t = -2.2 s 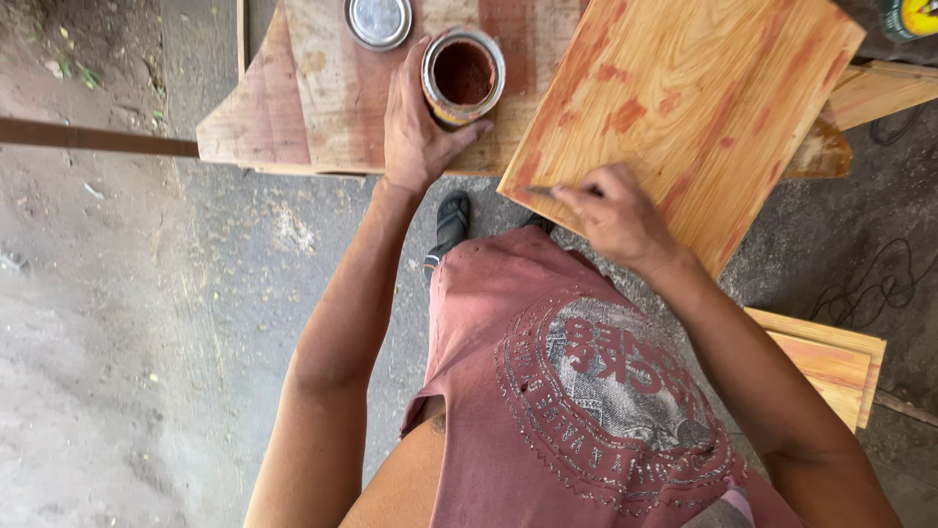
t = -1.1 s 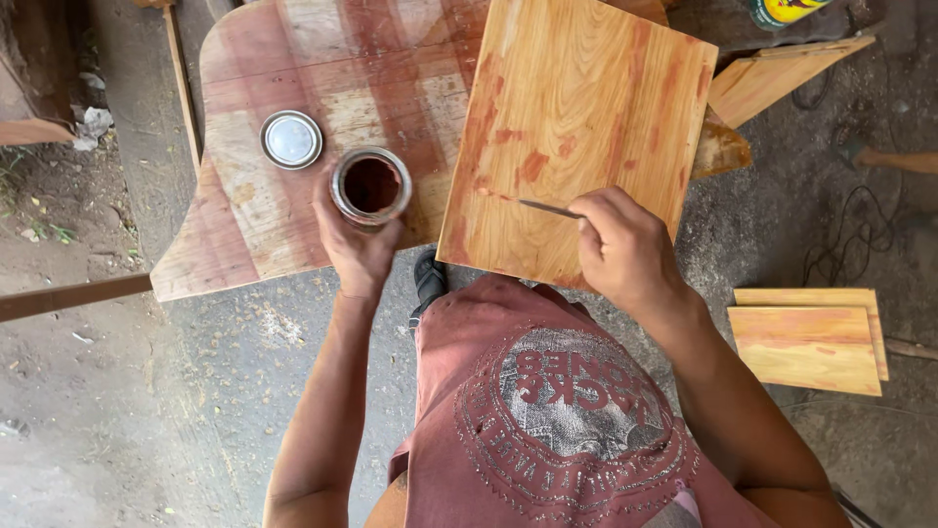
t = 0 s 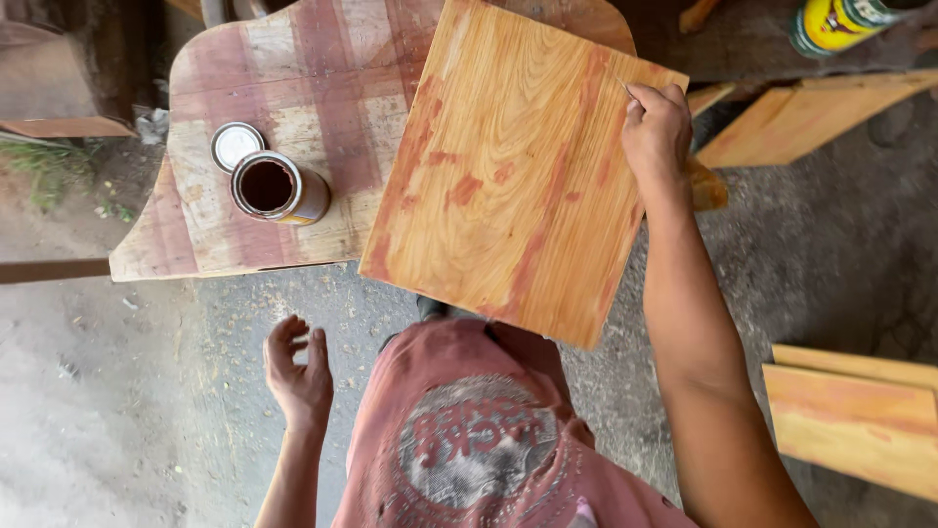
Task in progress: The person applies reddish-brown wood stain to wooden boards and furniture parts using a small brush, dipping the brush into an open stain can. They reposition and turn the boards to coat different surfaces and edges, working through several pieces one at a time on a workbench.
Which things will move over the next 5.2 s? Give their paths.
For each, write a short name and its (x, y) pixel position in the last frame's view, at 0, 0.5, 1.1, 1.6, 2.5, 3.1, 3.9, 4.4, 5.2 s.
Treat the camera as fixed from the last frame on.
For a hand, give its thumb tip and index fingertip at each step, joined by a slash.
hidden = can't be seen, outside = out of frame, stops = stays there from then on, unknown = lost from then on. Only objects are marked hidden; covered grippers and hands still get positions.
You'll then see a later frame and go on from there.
dark-handled putty knife: (632, 94) (591, 59) (581, 64) (592, 167) (918, 243) (844, 257) (799, 280) (735, 225) (583, 168)
square wooden board with red patches: (520, 169) (520, 169) (520, 169) (529, 185) (669, 270) (625, 293) (614, 278) (556, 171) (549, 169)
left hand: (317, 329)/(295, 318) (404, 371)/(382, 358) (416, 343)/(396, 332) (426, 267)/(416, 252) (449, 353)/(432, 335) (459, 375)/(453, 363) (454, 383)/(448, 366) (429, 254)/(436, 231) (331, 208)/(210, 175)
right hand: (631, 93)/(630, 77) (611, 76)/(605, 54) (607, 75)/(597, 60) (622, 175)/(612, 165) (933, 258)/(933, 248) (855, 270)/(849, 262) (873, 268)/(811, 268) (708, 222)/(716, 224) (587, 197)/(584, 175)

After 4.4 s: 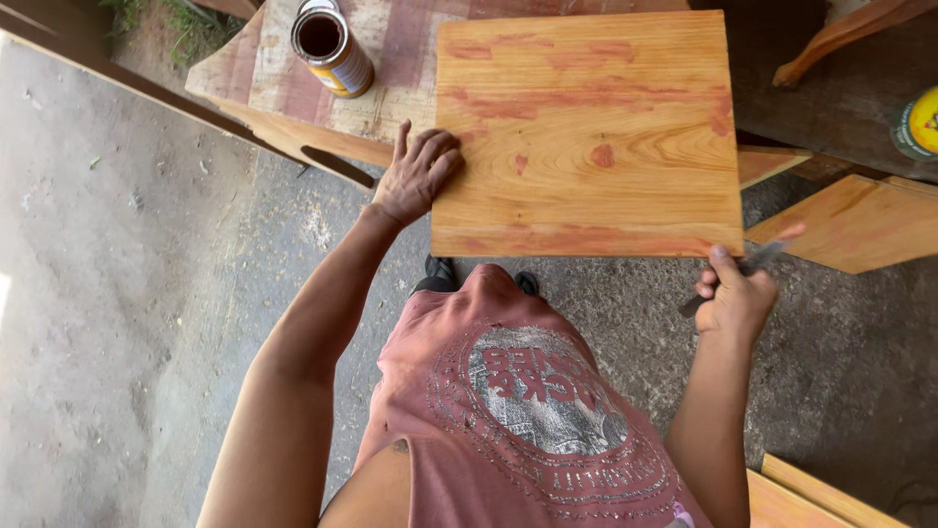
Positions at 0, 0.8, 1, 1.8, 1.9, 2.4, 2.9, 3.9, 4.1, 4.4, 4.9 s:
small stain can: (331, 51) (331, 51) (346, 57) (385, 88) (347, 15) stops
round metal can lid: (318, 6) (318, 6) (318, 6) (318, 6) (318, 6) (345, 40) (376, 81) (353, 16) outside stops
dark-handled putty knife: (747, 264) (604, 144) (577, 151) (437, 129) (451, 149) (461, 254) (418, 227) (416, 86) (394, 84) (399, 95) (399, 95)
square wooden board with red patches: (585, 135) (580, 133) (580, 133) (580, 133) (580, 133) (580, 133) (580, 133) (580, 133) (580, 133) (580, 133) (593, 106)
left hand: (445, 172)/(459, 152) (380, 97)/(296, 26) (384, 98)/(321, 38) (415, 136)/(381, 68) (369, 88)/(317, 17) (347, 5)/outside (389, 110)/(404, 65) (373, 56)/outside (330, 82)/(329, 16) (430, 181)/(449, 198) (474, 162)/(485, 146)
right hand: (717, 246)/(726, 252) (609, 179)/(614, 157) (597, 186)/(598, 162) (458, 164)/(452, 150) (479, 187)/(478, 169) (459, 278)/(470, 264) (410, 266)/(429, 240) (409, 116)/(429, 89) (407, 133)/(424, 129) (493, 316)/(510, 313) (605, 450)/(613, 443)

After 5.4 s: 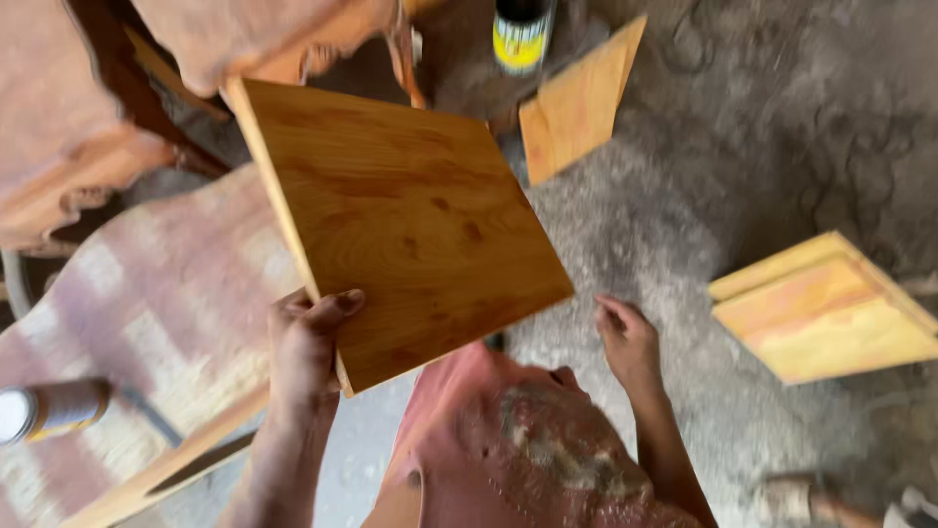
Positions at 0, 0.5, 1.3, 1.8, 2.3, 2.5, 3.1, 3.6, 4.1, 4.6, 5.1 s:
square wooden board with red patches: (403, 227) outside outside outside outside stops
wooden panel with red smears: (575, 111) (575, 111) (575, 111) (575, 111) (575, 111) (575, 111) (575, 111) (575, 111) (575, 111) (584, 113) (592, 118)
left hand: (349, 293)/(359, 283) outside outside outside outside outside (450, 70)/(424, 67) (405, 45)/(425, 54) (475, 148)/(448, 140) (461, 166)/(461, 160) (468, 157)/(469, 157)
right hand: (600, 309)/(599, 295) (702, 222)/(698, 215) (783, 81)/(782, 77) (761, 99)/(763, 92) (715, 27)/(716, 30) outside (649, 92)/(635, 102) (626, 156)/(619, 165) (592, 158)/(591, 152) (573, 135)/(566, 94) (583, 147)/(581, 107)

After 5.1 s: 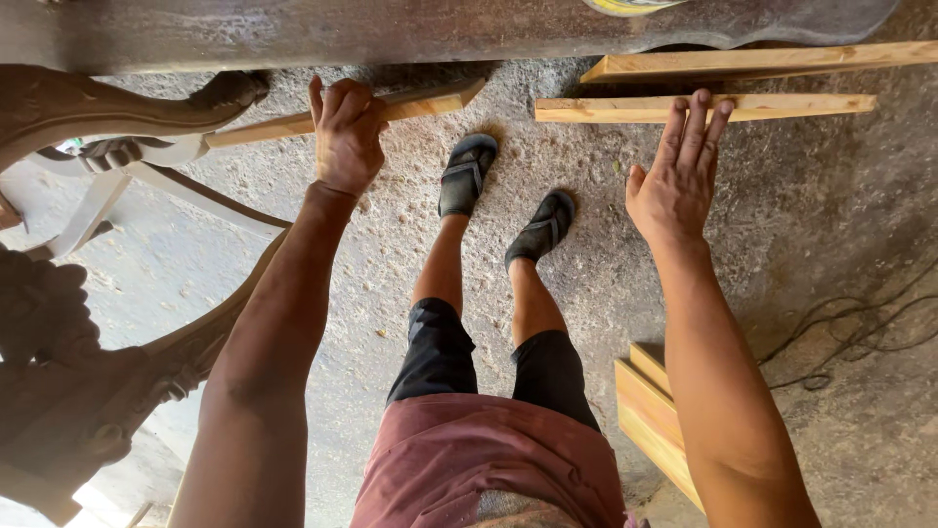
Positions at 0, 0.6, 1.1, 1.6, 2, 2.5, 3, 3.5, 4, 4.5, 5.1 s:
wooden panel with red smears: (701, 109) (635, 88) stops
left hand: (390, 96)/(392, 94) (491, 240)/(483, 220) (454, 329)/(503, 303) (369, 421)/(373, 433) (281, 491)/(304, 445) outside outside/(118, 511) outside outside outside outside
right hand: (632, 162)/(689, 98) (551, 290)/(597, 235) (489, 364)/(490, 312) (482, 403)/(496, 401) outside (208, 477)/(203, 449) outside outside outside outside outside

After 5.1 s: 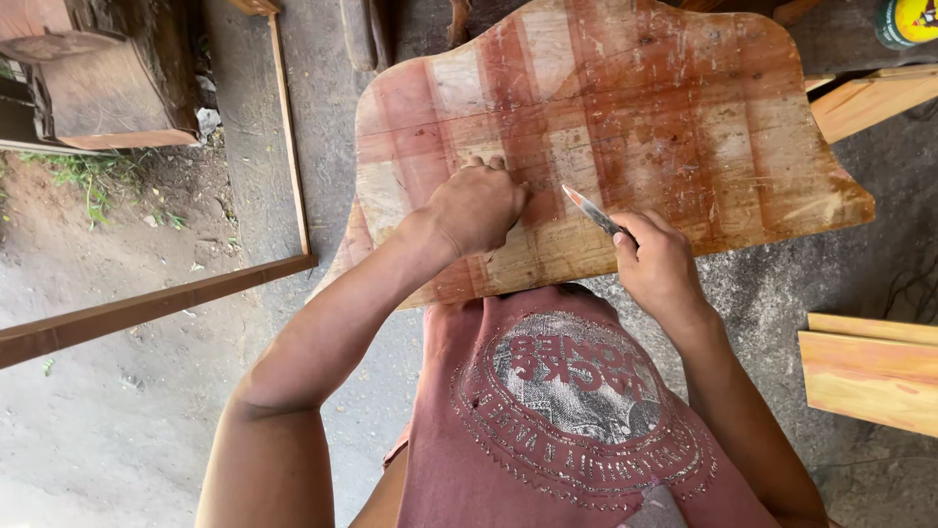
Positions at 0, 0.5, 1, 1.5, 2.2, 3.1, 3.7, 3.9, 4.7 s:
small stain can: (502, 196) (501, 207) (498, 187) (500, 188) (543, 152) outside hidden hidden hidden
round metal can lid: (492, 175) (480, 174) (490, 185) (494, 185) (559, 146) outside hidden hidden hidden
dark-handled putty knife: (598, 216) (561, 219) (590, 232) (581, 204) (649, 203) (720, 256) (682, 310) (678, 316) (703, 279)
wood scrap with orange putty: outside outside outside outside outside outside outside (647, 214) (704, 188)
left hand: (495, 218)/(507, 203) (503, 170)/(501, 143) (519, 190)/(511, 157) (516, 191)/(507, 156) (548, 179)/(569, 108) outside (500, 58)/(451, 18) (589, 248)/(586, 189) (647, 232)/(638, 168)
right hand: (617, 233)/(612, 212) (585, 245)/(568, 218) (608, 246)/(607, 235) (596, 221)/(577, 195) (650, 216)/(652, 202) (713, 275)/(717, 264) (678, 327)/(685, 320) (673, 331)/(676, 326) (690, 277)/(711, 261)

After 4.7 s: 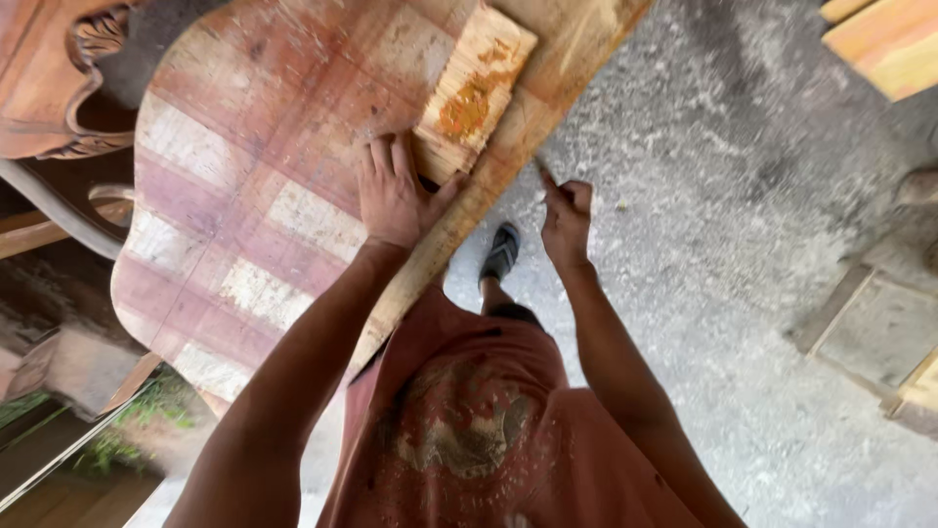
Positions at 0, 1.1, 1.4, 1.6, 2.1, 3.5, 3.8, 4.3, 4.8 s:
dark-handled putty knife: (547, 179) (730, 52) (553, 122) (572, 194) (522, 69) (496, 86) (510, 94) (510, 92) (495, 113)
right hand: (550, 174)/(547, 149) (744, 37)/(744, 25) (583, 83)/(580, 63) (560, 196)/(560, 187) (543, 88)/(536, 57) (524, 102)/(502, 89) (545, 108)/(518, 94) (539, 125)/(520, 110) (545, 139)/(522, 104)

